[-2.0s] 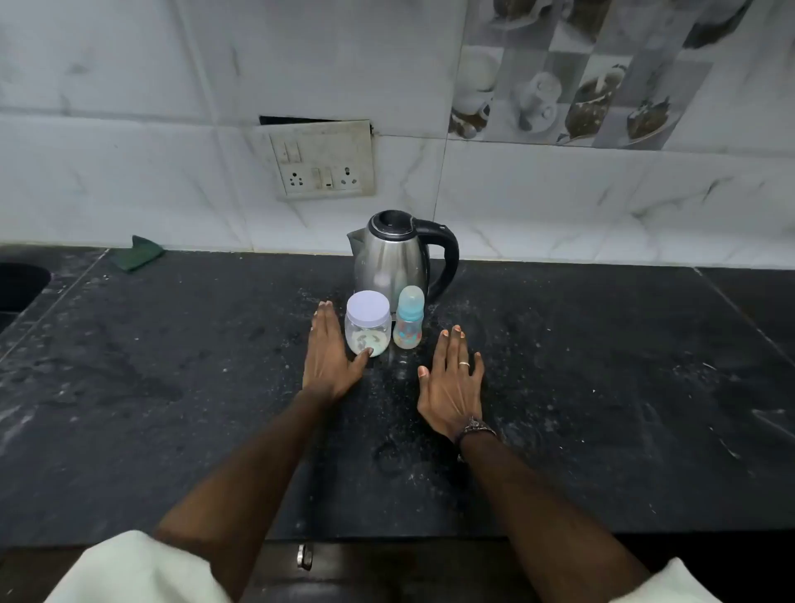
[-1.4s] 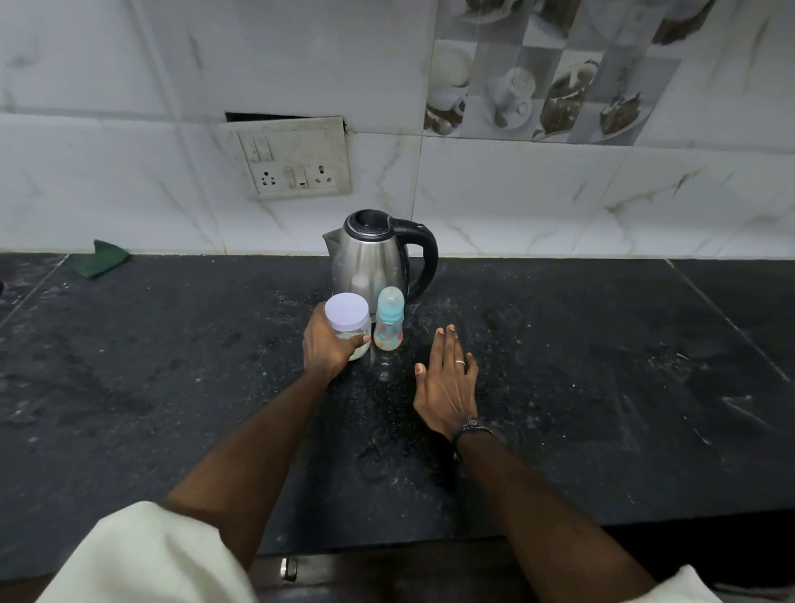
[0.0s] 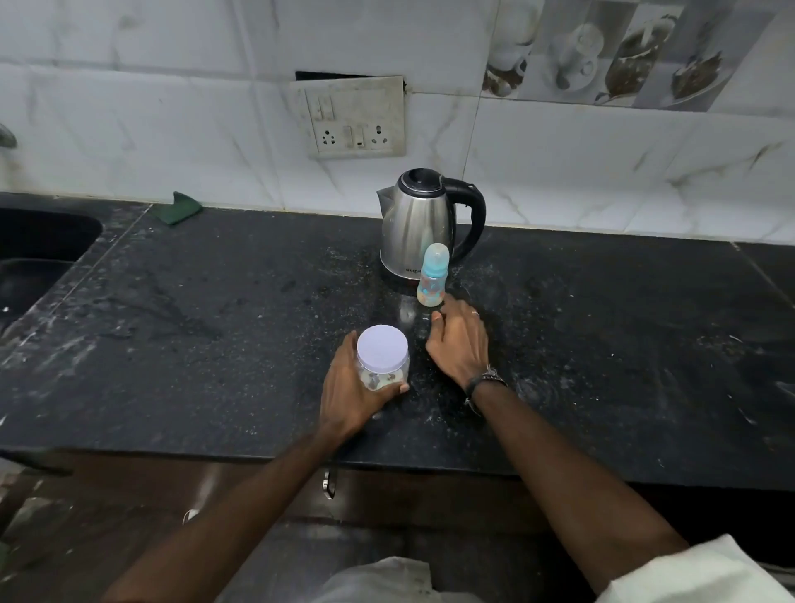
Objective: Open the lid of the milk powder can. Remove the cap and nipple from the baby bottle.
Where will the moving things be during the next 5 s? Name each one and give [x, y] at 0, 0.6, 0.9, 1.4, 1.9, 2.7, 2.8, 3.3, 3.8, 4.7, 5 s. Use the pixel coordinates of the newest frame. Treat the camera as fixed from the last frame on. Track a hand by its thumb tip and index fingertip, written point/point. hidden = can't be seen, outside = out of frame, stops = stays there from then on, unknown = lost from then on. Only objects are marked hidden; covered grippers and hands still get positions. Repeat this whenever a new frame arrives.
lavender round lid: [381, 346] [369, 340] [371, 344] [376, 354] [367, 342] [377, 339] [400, 340] [420, 414] [397, 425] stops
left hand: [406, 385]/[359, 333] [404, 385]/[371, 352] [401, 386]/[367, 342] [400, 389]/[366, 344] [405, 388]/[369, 347] [401, 391]/[367, 343] [404, 392]/[372, 341] [403, 393]/[375, 347] stops
right hand: [437, 317]/[444, 300] [348, 348]/[379, 331] [356, 359]/[380, 335] [391, 368]/[353, 350] [352, 349]/[373, 334] [374, 361]/[368, 333] [396, 363]/[399, 337] [421, 439]/[436, 403] [395, 446]/[413, 417] [431, 277]/[429, 242] [438, 277]/[437, 255]

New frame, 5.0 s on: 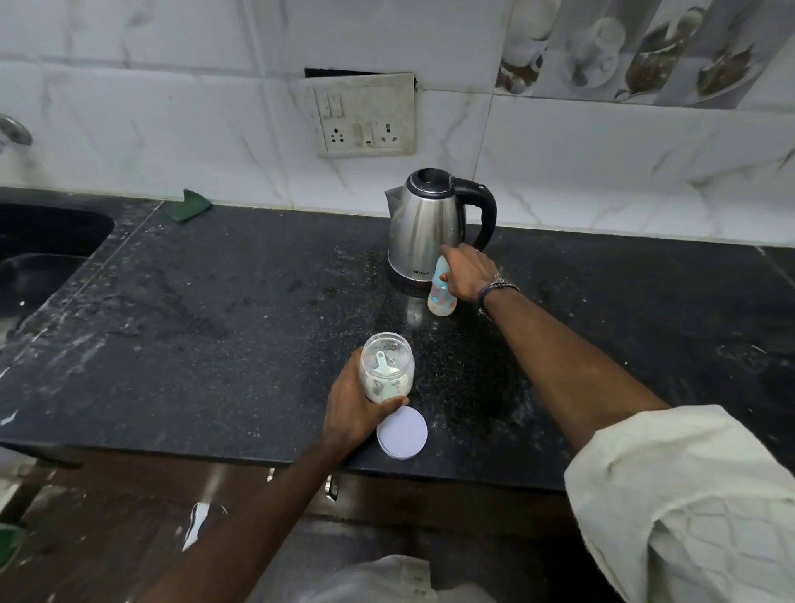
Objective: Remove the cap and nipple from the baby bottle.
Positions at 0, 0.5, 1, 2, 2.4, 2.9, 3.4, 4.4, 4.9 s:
baby bottle body: [442, 300] [465, 360] [471, 396] [470, 391] stops
clear bottle cap: [445, 266] [472, 328] [481, 365] [519, 356] [536, 352] [557, 405] [556, 412] stops
blue ring with nipple: [441, 280] [466, 341] [473, 378] [480, 372] [482, 370] [483, 371] [483, 370] [480, 375] [474, 366]
left hand: [407, 404]/[378, 353] [416, 407]/[339, 346] [495, 435]/[435, 350] [499, 398]/[476, 380] [494, 400]/[475, 364] [494, 400]/[475, 361] [493, 399]/[476, 361] [492, 399]/[478, 375] [493, 399]/[475, 381]
right hand: [446, 280]/[445, 258] [473, 338]/[469, 308] [480, 377]/[477, 344] [468, 358]/[484, 352] [522, 366]/[535, 314] [546, 423]/[567, 377] [499, 360]/[531, 339] [479, 389]/[464, 368] [467, 364]/[480, 351]

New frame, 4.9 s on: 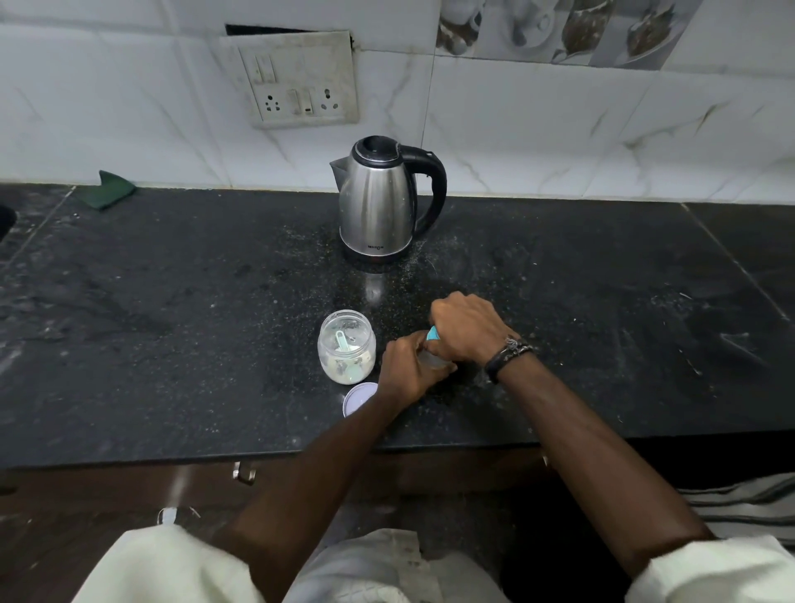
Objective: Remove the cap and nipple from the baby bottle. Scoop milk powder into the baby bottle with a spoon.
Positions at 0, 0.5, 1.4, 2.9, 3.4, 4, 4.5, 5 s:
blue ring with nipple: [434, 334] [490, 299] [479, 334] stops
left hand: [455, 366]/[437, 351] [457, 366]/[438, 340] [458, 371]/[437, 342] [381, 378]/[293, 312] [376, 364]/[337, 325] [373, 366]/[337, 324] [374, 367]/[338, 325] [368, 380]/[326, 322]
right hand: [427, 334]/[440, 320] [490, 320]/[475, 290] [486, 358]/[475, 311] [358, 311]/[353, 321] [354, 344]/[345, 337] [341, 333]/[338, 321] [333, 316]/[335, 314] [344, 324]/[340, 317]

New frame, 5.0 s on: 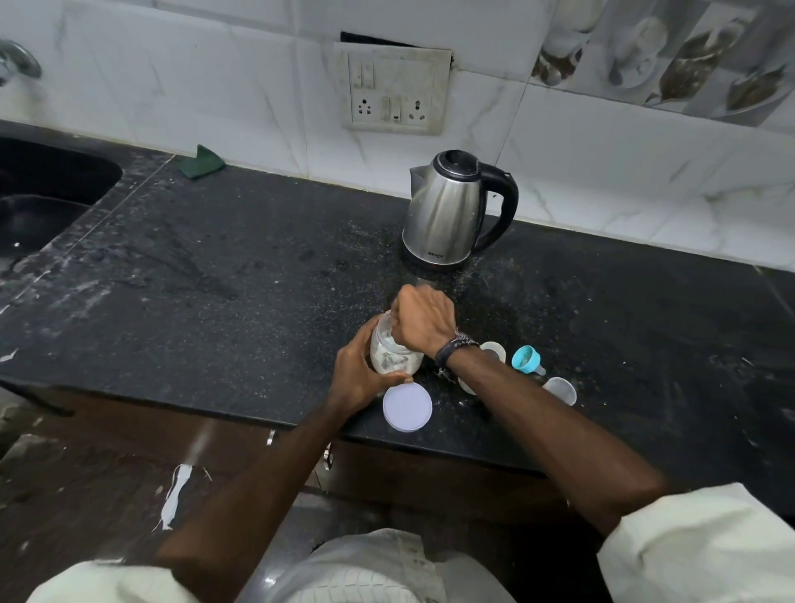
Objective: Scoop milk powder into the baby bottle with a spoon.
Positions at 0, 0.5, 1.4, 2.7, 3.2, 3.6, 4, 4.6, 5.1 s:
small pale green scoop: hidden hidden [401, 340] [512, 327] [517, 342] [509, 350] [504, 353] [497, 356] [499, 357]
left hand: [413, 378]/[382, 316] [411, 376]/[383, 318] [413, 379]/[383, 322] [510, 376]/[462, 303] [498, 384]/[461, 314] [494, 380]/[460, 321] [498, 380]/[473, 338] stops
right hand: [402, 320]/[398, 313] [397, 328]/[395, 323] [415, 325]/[409, 320] [543, 321]/[539, 317] [540, 335]/[536, 331] [531, 332]/[530, 335] [500, 346]/[494, 341] stops

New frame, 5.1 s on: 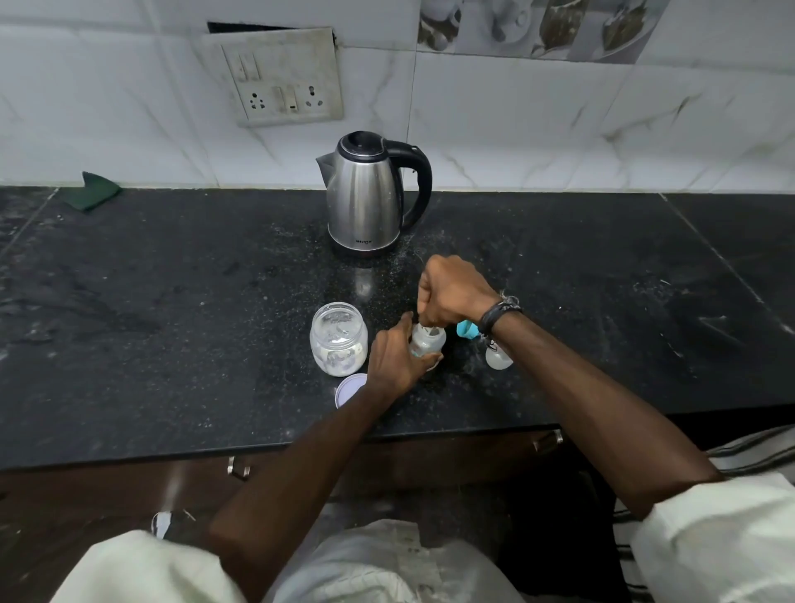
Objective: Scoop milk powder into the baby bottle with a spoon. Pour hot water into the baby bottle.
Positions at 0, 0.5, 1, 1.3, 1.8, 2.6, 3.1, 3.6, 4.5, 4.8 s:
small pale green scoop: [432, 331] [430, 325] [361, 286] [339, 330] [342, 327] [342, 327] [342, 327] [342, 327] hidden hidden
steel electric kettle: [364, 194] [364, 194] [364, 194] [364, 194] [364, 194] [364, 195] [366, 198] [379, 216] [466, 251] [469, 261]
left hand: [445, 351]/[411, 318] [448, 352]/[414, 320] [446, 353]/[409, 317] [425, 353]/[409, 339] [444, 351]/[414, 320] [441, 352]/[410, 315] [441, 352]/[410, 316] [442, 352]/[414, 322] [444, 356]/[419, 328] [442, 356]/[422, 336]
right hand: [430, 321]/[428, 310] [438, 316]/[434, 309] [376, 266]/[373, 264] [350, 300]/[343, 308] [331, 246]/[339, 258] [403, 135]/[410, 159] [399, 136]/[407, 168] [430, 168]/[427, 192] [503, 168]/[515, 189] [499, 180]/[511, 198]

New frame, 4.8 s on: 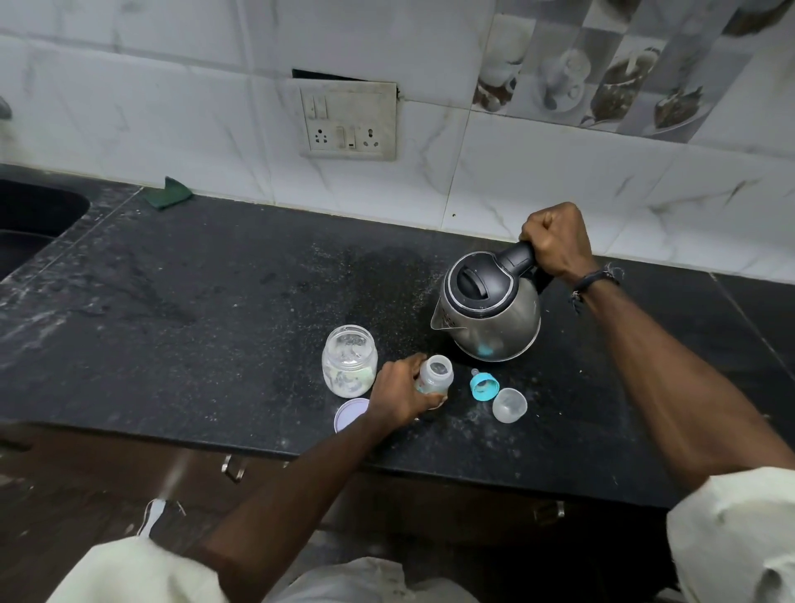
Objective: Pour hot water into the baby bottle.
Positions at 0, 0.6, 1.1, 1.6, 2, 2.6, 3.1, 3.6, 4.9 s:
steel electric kettle: [488, 306] [497, 307] [503, 309] [506, 311] [507, 313] [508, 313] [507, 316] [479, 280] [415, 235]
left hand: [447, 396]/[431, 372] [447, 396]/[433, 369] [447, 396]/[434, 368] [446, 396]/[434, 367] [447, 396]/[433, 367] [445, 397]/[432, 364] [448, 396]/[433, 365] [448, 397]/[432, 363] [445, 393]/[426, 356]
right hand: [525, 234]/[536, 252] [511, 241]/[533, 251] [509, 246]/[532, 256] [510, 250]/[534, 258] [508, 252]/[530, 261] [511, 252]/[533, 261] [523, 250]/[546, 260] [523, 218]/[540, 237] [471, 197]/[466, 214]

